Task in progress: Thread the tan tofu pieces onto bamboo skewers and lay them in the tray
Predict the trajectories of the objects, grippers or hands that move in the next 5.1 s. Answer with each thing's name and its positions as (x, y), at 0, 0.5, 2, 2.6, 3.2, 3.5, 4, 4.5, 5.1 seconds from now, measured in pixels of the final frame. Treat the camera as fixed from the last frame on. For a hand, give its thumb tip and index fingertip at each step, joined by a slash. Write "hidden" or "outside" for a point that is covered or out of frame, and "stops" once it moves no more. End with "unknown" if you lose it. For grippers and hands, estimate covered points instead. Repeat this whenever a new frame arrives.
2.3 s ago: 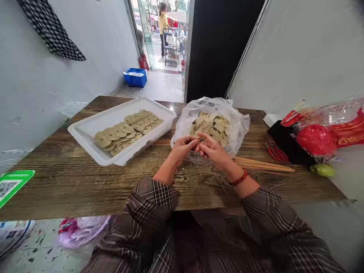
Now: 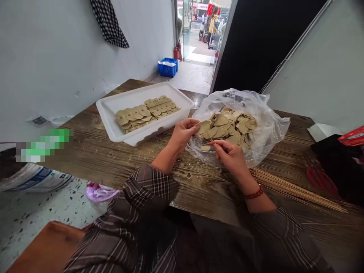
tan tofu slice: (204, 127) (201, 126) (205, 130) (205, 132) (207, 133) (209, 132) (209, 133) (213, 136) (214, 135)
left hand: (202, 128)/(200, 125) (200, 126)/(199, 123) (209, 133)/(207, 132) (204, 129)/(202, 128) (207, 131)/(205, 130) (208, 133)/(204, 131) (207, 133)/(203, 132) (214, 134)/(212, 135) (215, 133)/(211, 140)

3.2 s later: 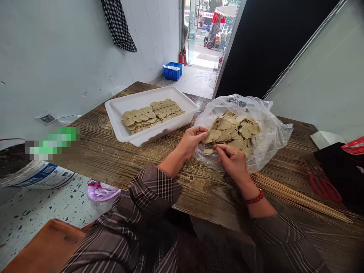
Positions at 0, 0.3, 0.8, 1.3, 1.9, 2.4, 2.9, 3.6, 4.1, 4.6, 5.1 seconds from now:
bamboo skewer: (221, 153) (221, 153) (221, 153) (222, 154) (221, 153) (233, 144) (230, 145) (218, 152) stops
tan tofu slice: (212, 136) (213, 135) (213, 136) (217, 139) (218, 138) (231, 132) (226, 133) (212, 142) stops
left hand: (212, 134)/(209, 133) (212, 136)/(208, 133) (211, 136)/(208, 135) (218, 137)/(216, 138) (220, 136)/(215, 143) (211, 143)/(213, 139) (204, 129)/(203, 130) (200, 124)/(198, 123) (200, 124)/(198, 123) (207, 128)/(204, 128) (203, 126)/(200, 125)
right hand: (217, 148)/(212, 148) (217, 148)/(212, 149) (217, 148)/(212, 149) (218, 147)/(214, 150) (218, 147)/(213, 148) (233, 139)/(227, 138) (229, 141)/(223, 141) (215, 150)/(211, 150) stops

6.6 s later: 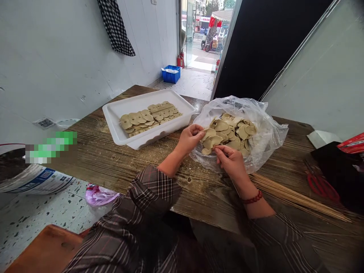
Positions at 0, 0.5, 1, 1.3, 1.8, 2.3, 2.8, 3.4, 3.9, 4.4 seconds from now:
bamboo skewer: (218, 153) (218, 153) (216, 153) (214, 153) (216, 152) (237, 139) (233, 141) (229, 142) (228, 143) (218, 149)
tan tofu slice: (212, 142) (210, 141) (209, 141) (203, 136) (212, 141) (238, 129) (231, 130) (227, 133) (226, 134) (209, 143)
tan tofu slice: (209, 133) (209, 132) (206, 132) (198, 126) (208, 133) (237, 120) (231, 121) (226, 124) (225, 125) (208, 134)
left hand: (208, 133)/(204, 132) (210, 135)/(207, 133) (207, 130)/(207, 130) (200, 124)/(202, 124) (212, 132)/(212, 134) (214, 143)/(214, 139) (210, 137)/(211, 138) (202, 145)/(206, 139) (203, 143)/(205, 146) (195, 129)/(192, 127)
right hand: (215, 149)/(211, 150) (215, 148)/(211, 150) (212, 149)/(209, 151) (212, 151)/(208, 150) (215, 149)/(210, 149) (238, 138)/(232, 135) (233, 139)/(227, 137) (229, 140)/(224, 139) (228, 141)/(223, 139) (218, 148)/(213, 147)

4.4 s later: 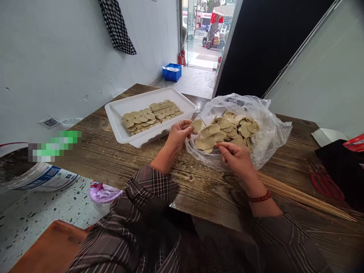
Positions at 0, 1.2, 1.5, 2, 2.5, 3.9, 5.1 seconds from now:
tan tofu slice: (209, 132) (204, 140) (204, 140) (204, 140) (204, 140) (207, 137) (203, 136)
left hand: (196, 127)/(193, 125) (192, 125)/(191, 124) (198, 127)/(195, 126) (191, 124)/(189, 123) (191, 124)/(188, 124) (198, 125)/(197, 126) (202, 128)/(200, 129)
right hand: (219, 147)/(214, 145) (216, 154)/(212, 153) (216, 153)/(211, 153) (216, 154)/(212, 152) (216, 154)/(211, 152) (217, 151)/(212, 151) (214, 152)/(210, 154)

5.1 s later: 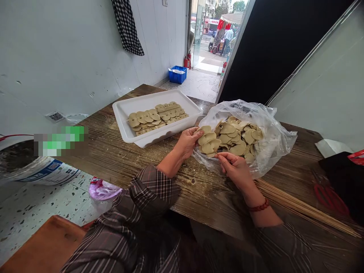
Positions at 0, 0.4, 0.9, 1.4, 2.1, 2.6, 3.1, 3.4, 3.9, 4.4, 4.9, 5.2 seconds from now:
bamboo skewer: (220, 157) (220, 156) (239, 146) (236, 147) (234, 147) (234, 147) (233, 149) (233, 149) (233, 149) (223, 155) stops
tan tofu slice: (212, 147) (213, 149) (236, 138) (232, 140) (230, 141) (230, 141) (229, 141) (230, 142) (229, 141) (217, 149) stops
tan tofu slice: (208, 140) (210, 141) (234, 129) (232, 130) (229, 132) (229, 132) (227, 134) (228, 134) (228, 133) (211, 143) stops
tan tofu slice: (204, 131) (207, 134) (233, 121) (230, 123) (228, 124) (228, 125) (225, 127) (225, 127) (226, 127) (206, 135) stops
tan tofu slice: hidden hidden hidden hidden hidden hidden hidden hidden (207, 141) (196, 125) stops
left hand: (207, 132)/(205, 133) (211, 133)/(209, 135) (208, 136)/(208, 135) (205, 147)/(205, 144) (203, 147)/(204, 147) (204, 145)/(204, 147) (204, 146)/(203, 149) (206, 146)/(208, 146) (205, 141)/(207, 138) (194, 125)/(191, 125) (191, 124)/(189, 121) (193, 127)/(194, 124)
right hand: (218, 156)/(213, 158) (218, 156)/(214, 157) (238, 145)/(232, 144) (235, 146)/(229, 145) (233, 146)/(228, 146) (233, 147)/(228, 146) (232, 148)/(228, 148) (233, 149)/(229, 148) (233, 149)/(229, 148) (223, 157)/(218, 156) stops

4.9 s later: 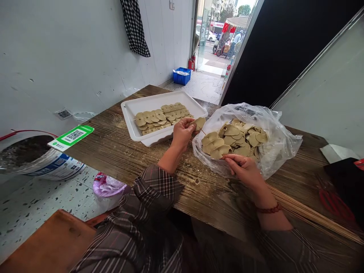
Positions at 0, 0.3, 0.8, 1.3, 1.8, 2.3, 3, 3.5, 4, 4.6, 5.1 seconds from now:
bamboo skewer: (226, 158) (225, 158) (226, 157) (226, 157) (226, 156) (227, 157) (227, 156) (223, 157) (225, 156) (196, 120) (172, 125)
tan tofu slice: (220, 152) (219, 151) (221, 151) (221, 152) (221, 150) (221, 150) (222, 149) (219, 149) (221, 150) (190, 119) (167, 127)
tan tofu slice: (214, 145) (214, 145) (216, 144) (215, 145) (216, 144) (216, 143) (218, 142) (215, 143) (216, 143) (182, 118) (161, 130)
tan tofu slice: (209, 139) (209, 138) (211, 137) (210, 137) (211, 137) (212, 136) (214, 134) (211, 136) (212, 138) (175, 117) (154, 132)
tan tofu slice: (198, 124) (199, 125) (202, 125) (201, 125) (203, 125) (207, 128) (210, 127) (207, 129) (207, 131) (168, 117) (148, 134)
left hand: (197, 124)/(195, 122) (198, 127)/(199, 125) (201, 126)/(198, 125) (199, 123)/(195, 123) (201, 126)/(198, 124) (205, 129)/(201, 129) (211, 131)/(207, 131) (210, 130)/(209, 129) (211, 132)/(209, 132) (214, 143)/(213, 140) unknown
right hand: (225, 159)/(220, 159) (225, 159)/(220, 159) (226, 159)/(221, 157) (226, 160)/(222, 157) (226, 159)/(222, 157) (225, 158)/(220, 157) (227, 157)/(221, 156) (223, 158)/(219, 157) (227, 159)/(223, 155) (200, 122)/(198, 123) (173, 122)/(171, 125)

